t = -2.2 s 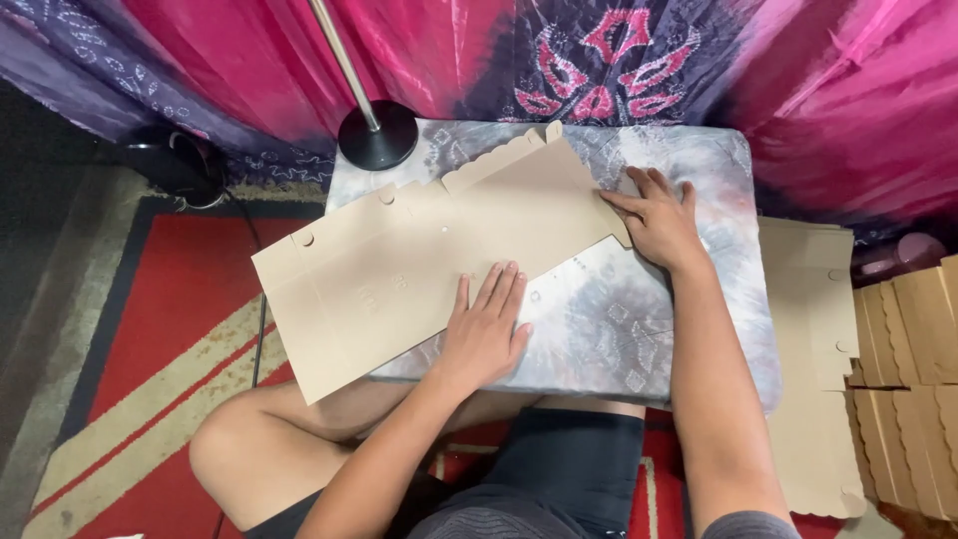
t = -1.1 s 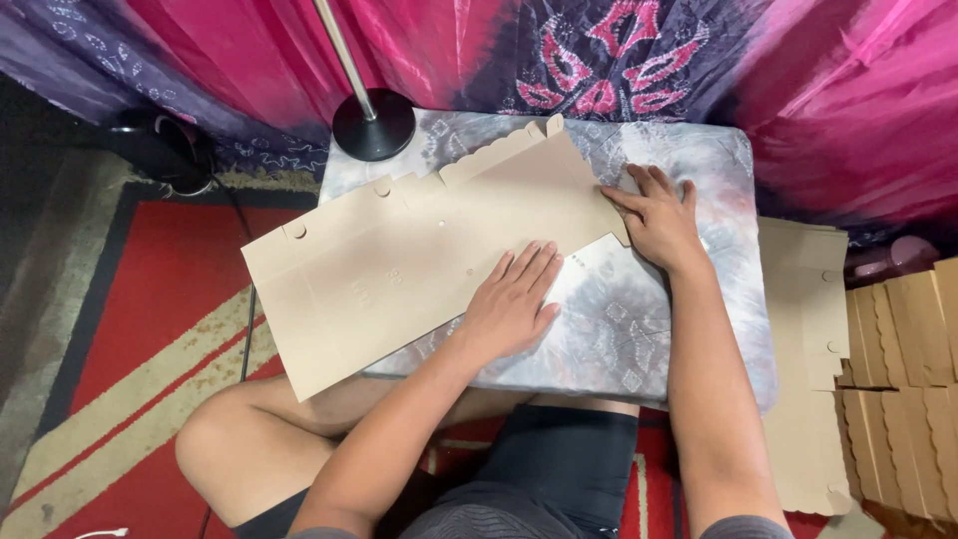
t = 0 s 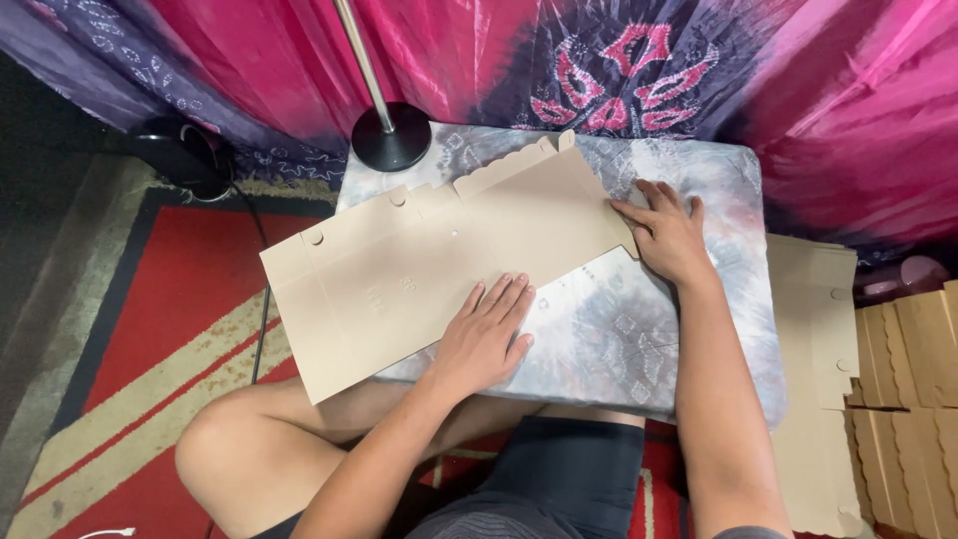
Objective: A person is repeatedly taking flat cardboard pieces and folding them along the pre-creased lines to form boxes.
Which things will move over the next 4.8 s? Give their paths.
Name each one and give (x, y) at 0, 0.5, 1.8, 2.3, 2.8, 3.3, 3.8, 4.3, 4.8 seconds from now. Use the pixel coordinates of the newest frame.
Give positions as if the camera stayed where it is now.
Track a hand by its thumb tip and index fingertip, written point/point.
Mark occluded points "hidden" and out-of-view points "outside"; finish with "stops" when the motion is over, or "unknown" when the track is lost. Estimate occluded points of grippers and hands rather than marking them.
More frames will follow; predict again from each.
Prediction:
left hand: (531, 338)/(532, 292) (608, 292)/(604, 242) (608, 292)/(595, 245) (612, 283)/(607, 237) (549, 333)/(542, 284) (631, 278)/(628, 234) (579, 319)/(585, 272) (562, 317)/(563, 272) (612, 271)/(614, 231)

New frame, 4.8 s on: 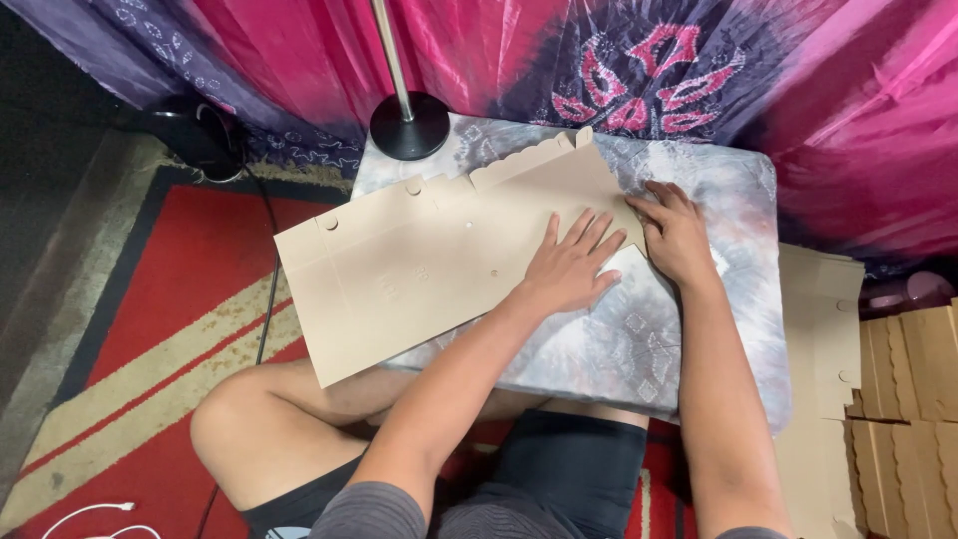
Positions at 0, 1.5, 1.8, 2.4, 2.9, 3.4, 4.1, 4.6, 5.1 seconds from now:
left hand: (619, 273)/(623, 233) (592, 302)/(593, 256) (631, 279)/(631, 236) (567, 334)/(567, 286) (606, 302)/(604, 254) (621, 282)/(624, 240) (548, 343)/(547, 295) (612, 310)/(612, 261) (626, 300)/(631, 256)

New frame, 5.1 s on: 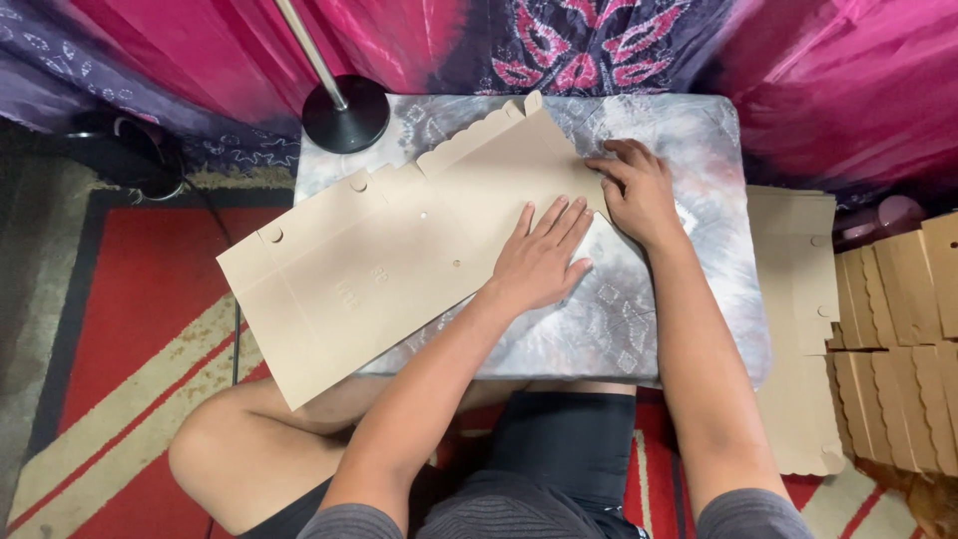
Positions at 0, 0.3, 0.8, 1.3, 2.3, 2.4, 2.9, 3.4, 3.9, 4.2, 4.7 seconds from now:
left hand: (589, 261)/(590, 214) (555, 282)/(554, 233) (523, 315)/(515, 264) (590, 257)/(590, 209) (562, 294)/(564, 241) (554, 302)/(556, 249) (553, 296)/(545, 246) (610, 233)/(597, 185) (571, 267)/(568, 219) (525, 289)/(525, 243) (522, 289)/(524, 243)

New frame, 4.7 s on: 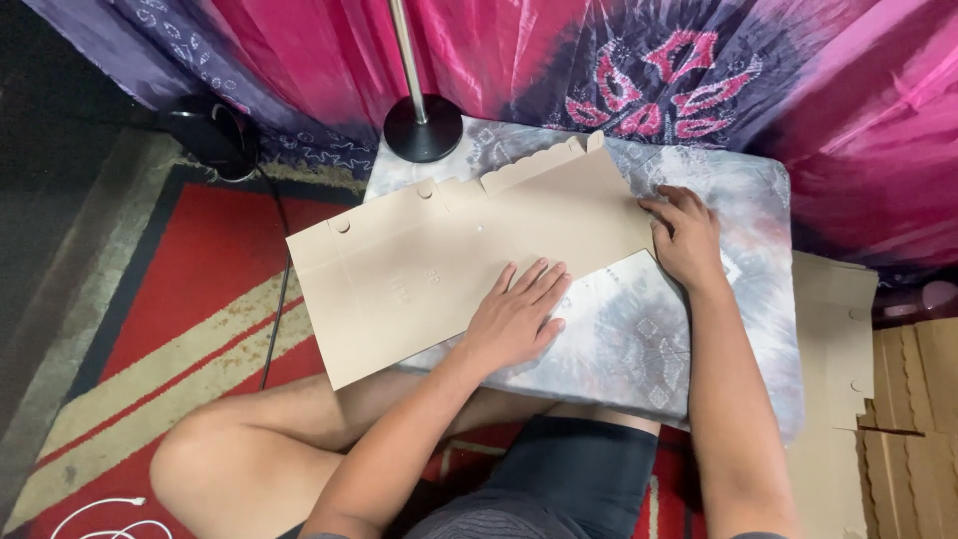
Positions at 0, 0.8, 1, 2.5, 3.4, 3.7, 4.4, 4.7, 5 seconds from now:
flat folded cardboard box blank: (470, 259) (474, 256) (473, 257) (471, 258) (474, 258) (457, 271) stops
left hand: (561, 324)/(568, 280) (611, 270)/(614, 228) (606, 263)/(611, 227) (581, 294)/(586, 251) (638, 281)/(641, 238) (620, 301)/(626, 257) (558, 349)/(560, 299) (602, 322)/(597, 273) (635, 300)/(631, 252)
right hand: (656, 221)/(639, 201) (660, 218)/(643, 198) (658, 219)/(643, 199) (659, 218)/(642, 198) (660, 220)/(644, 200) (658, 219)/(644, 191) (624, 230)/(607, 208) stops

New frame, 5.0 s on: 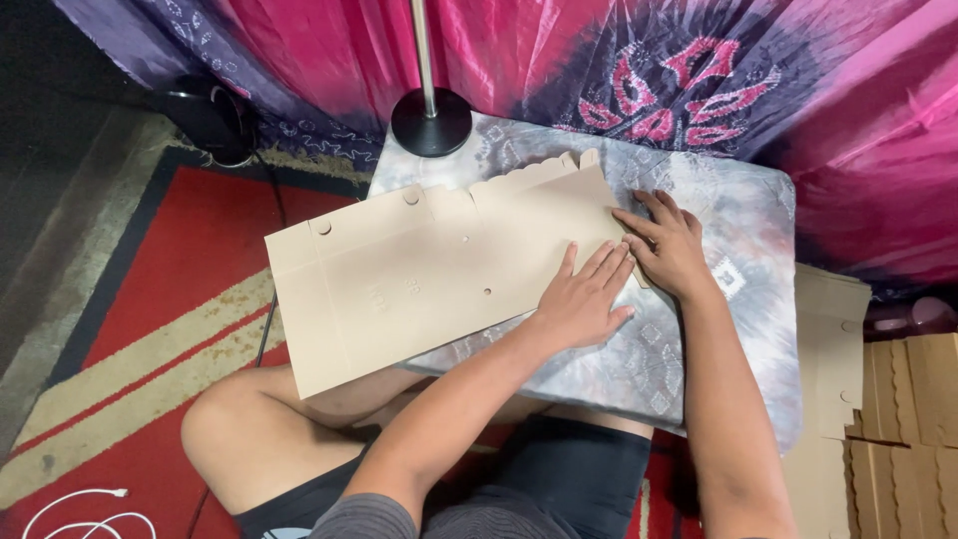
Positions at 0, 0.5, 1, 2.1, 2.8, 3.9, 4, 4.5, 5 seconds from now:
left hand: (635, 309)/(632, 260) (564, 337)/(568, 290) (590, 328)/(587, 277) (553, 358)/(557, 310) (625, 324)/(635, 282) (517, 242)/(527, 222) (514, 240)/(524, 216) (518, 234)/(528, 207) (513, 230)/(526, 207)
right hand: (627, 237)/(611, 212) (624, 236)/(611, 212) (623, 235)/(611, 210) (621, 236)/(613, 209) (626, 236)/(618, 210) (620, 219)/(614, 192) (600, 239)/(615, 201) (507, 337)/(527, 288) (607, 248)/(637, 218)

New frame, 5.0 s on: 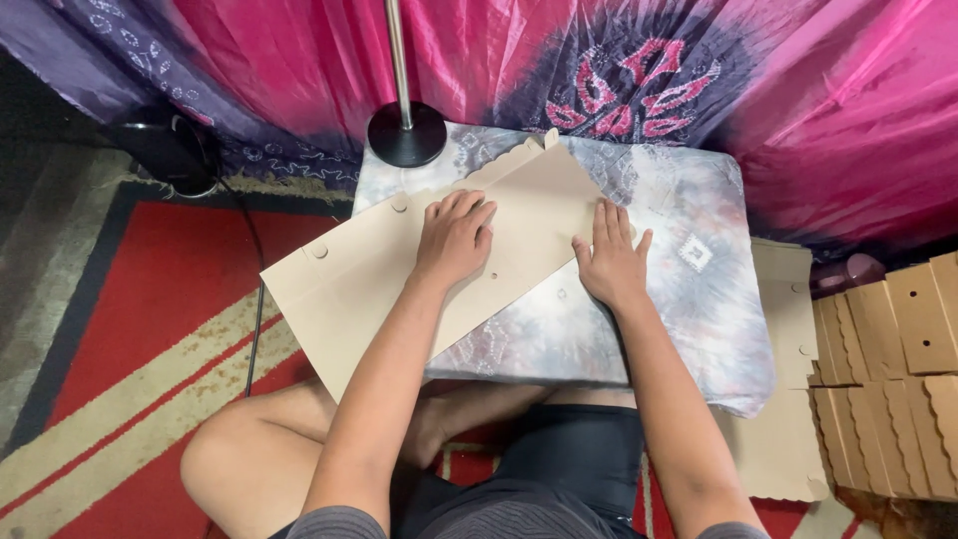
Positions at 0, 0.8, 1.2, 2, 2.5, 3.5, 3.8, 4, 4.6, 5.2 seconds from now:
right hand: (576, 236)/(599, 206) (573, 253)/(592, 220) (540, 272)/(569, 239) (572, 246)/(598, 214) (486, 327)/(504, 276) (512, 303)/(532, 261) (495, 322)/(506, 275) (537, 277)/(549, 240) (537, 279)/(562, 242) (522, 287)/(542, 250)

